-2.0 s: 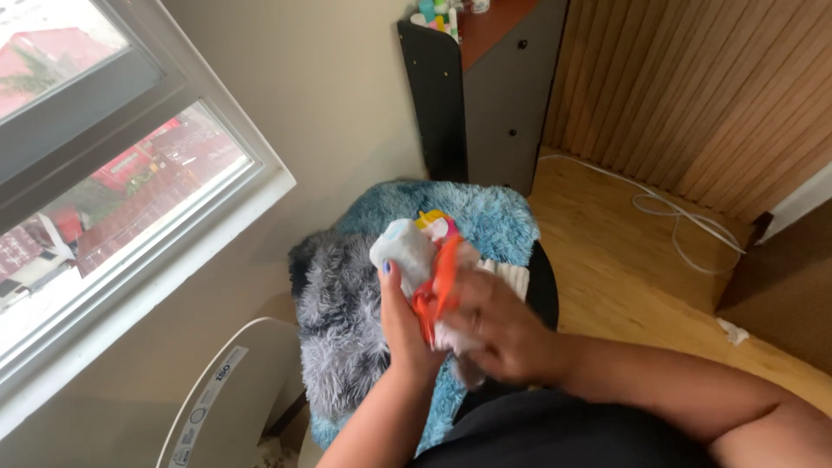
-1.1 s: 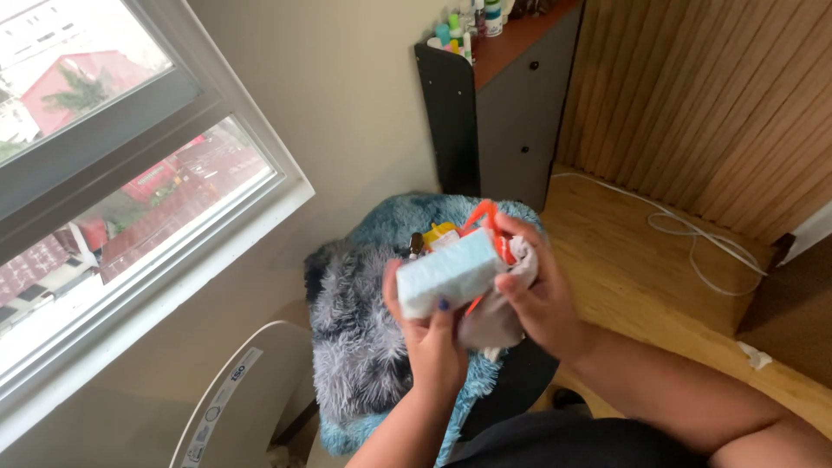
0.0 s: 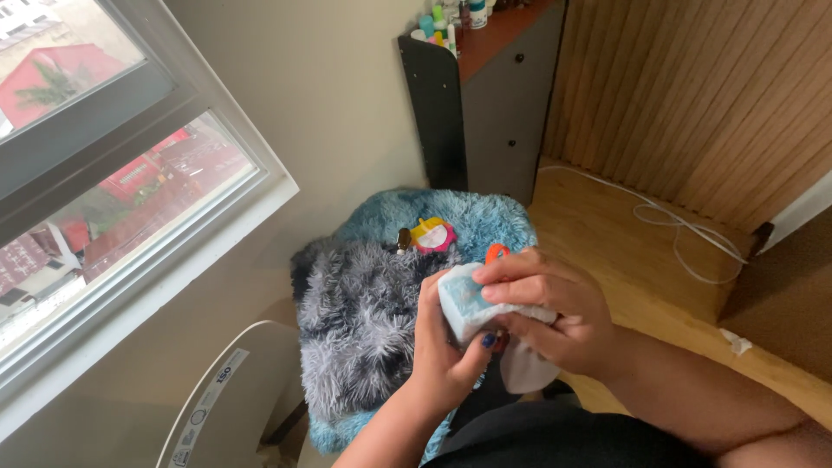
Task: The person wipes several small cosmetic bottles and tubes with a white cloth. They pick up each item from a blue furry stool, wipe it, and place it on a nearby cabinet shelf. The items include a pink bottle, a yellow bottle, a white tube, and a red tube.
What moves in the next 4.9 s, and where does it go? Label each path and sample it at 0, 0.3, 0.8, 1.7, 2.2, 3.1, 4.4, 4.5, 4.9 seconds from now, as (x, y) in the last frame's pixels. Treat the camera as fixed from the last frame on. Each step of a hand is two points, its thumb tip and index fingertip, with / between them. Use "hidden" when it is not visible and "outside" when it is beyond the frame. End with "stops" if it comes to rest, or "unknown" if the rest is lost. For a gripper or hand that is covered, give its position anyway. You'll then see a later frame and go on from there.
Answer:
blue and white soft packet: (467, 302) (461, 299) (463, 300) (474, 306) (453, 319) (445, 253) (461, 292) (456, 306) (462, 322)
white cloth with orange trim: (525, 335) (531, 345) (523, 342) (535, 363) (529, 364) (512, 339) (523, 304) (504, 320) (506, 330)
left hand: (487, 335)/(460, 274) (484, 327)/(460, 272) (486, 330)/(460, 277) (477, 330)/(463, 324) (424, 325)/(410, 295) (431, 297)/(431, 256) (461, 325)/(445, 260) (467, 331)/(452, 265) (483, 341)/(461, 276)
right hand: (501, 321)/(494, 301) (498, 314)/(484, 300) (489, 317)/(480, 304) (497, 326)/(488, 318) (481, 364)/(475, 261) (470, 321)/(461, 251) (530, 309)/(509, 270) (511, 331)/(491, 296) (510, 354)/(497, 308)

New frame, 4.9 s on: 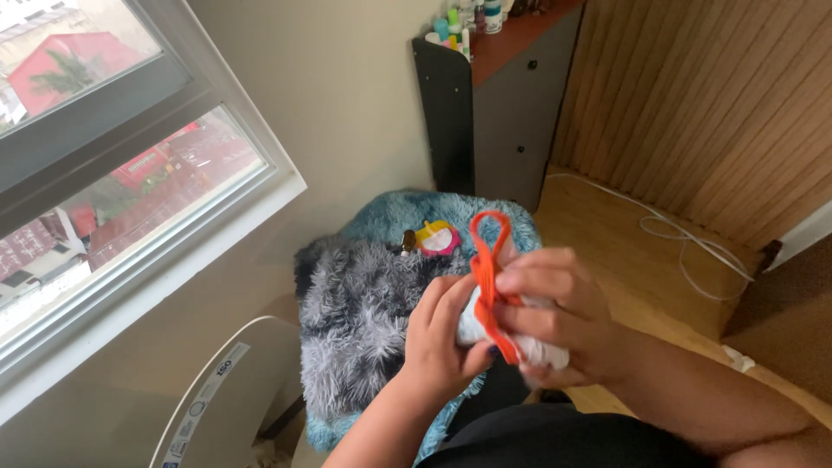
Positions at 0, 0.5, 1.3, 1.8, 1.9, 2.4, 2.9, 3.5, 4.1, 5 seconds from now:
blue and white soft packet: (472, 320) (434, 277) (444, 277) (449, 301) (423, 283) (435, 291) (471, 284) (660, 160) (631, 84) (491, 62)
white cloth with orange trim: (517, 328) (478, 321) (495, 316) (488, 308) (474, 324) (480, 331) (512, 305) (685, 210) (670, 107) (518, 65)
left hand: (492, 339)/(471, 273) (407, 293)/(423, 255) (434, 309)/(432, 257) (411, 296)/(444, 268) (397, 285)/(433, 261) (398, 292)/(443, 266) (425, 296)/(469, 268) (666, 185)/(636, 141) (645, 100)/(614, 73) (500, 77)/(479, 61)
right hand: (521, 351)/(508, 306) (472, 347)/(449, 335) (488, 316)/(493, 287) (468, 314)/(463, 301) (459, 346)/(453, 339) (469, 360)/(462, 350) (491, 333)/(499, 322) (657, 197)/(670, 144) (647, 101)/(633, 65) (504, 71)/(490, 51)

